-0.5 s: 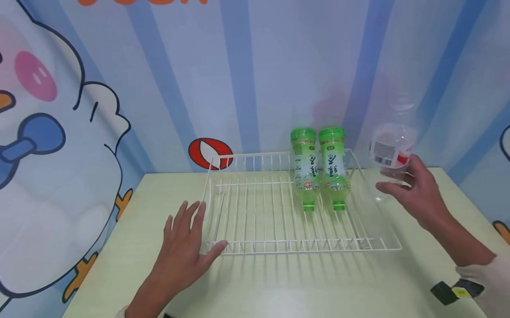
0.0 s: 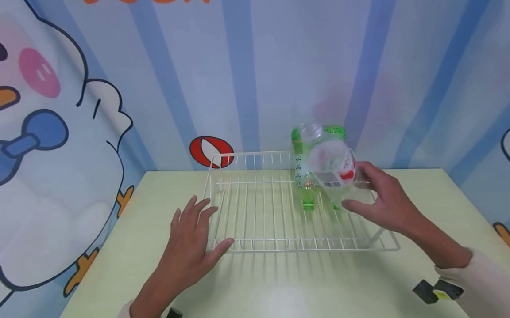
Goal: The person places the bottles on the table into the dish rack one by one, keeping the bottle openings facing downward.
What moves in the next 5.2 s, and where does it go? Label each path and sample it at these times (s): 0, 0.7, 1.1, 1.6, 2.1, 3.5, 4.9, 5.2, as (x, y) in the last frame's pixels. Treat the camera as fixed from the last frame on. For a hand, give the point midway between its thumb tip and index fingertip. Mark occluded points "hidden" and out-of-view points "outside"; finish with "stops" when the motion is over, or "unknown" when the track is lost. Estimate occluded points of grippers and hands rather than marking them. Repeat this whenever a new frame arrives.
clear plastic water bottle with red and white label: (332, 168) (292, 199) (281, 214) (264, 228) (261, 222) (268, 205) (284, 174) (279, 175)
left hand: (226, 220) (239, 216) (245, 221) (251, 228) (246, 222) (238, 220) (214, 225) (214, 225)
right hand: (336, 183) (308, 198) (296, 209) (282, 217) (284, 203) (298, 179) (291, 142) (285, 141)

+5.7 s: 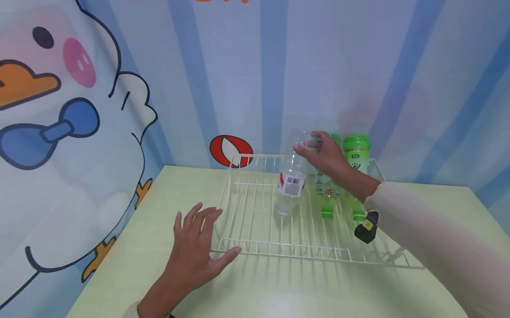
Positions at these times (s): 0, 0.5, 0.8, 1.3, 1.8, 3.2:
right hand: (299, 140) (293, 139) (292, 141) (293, 140) (292, 142) (355, 161)

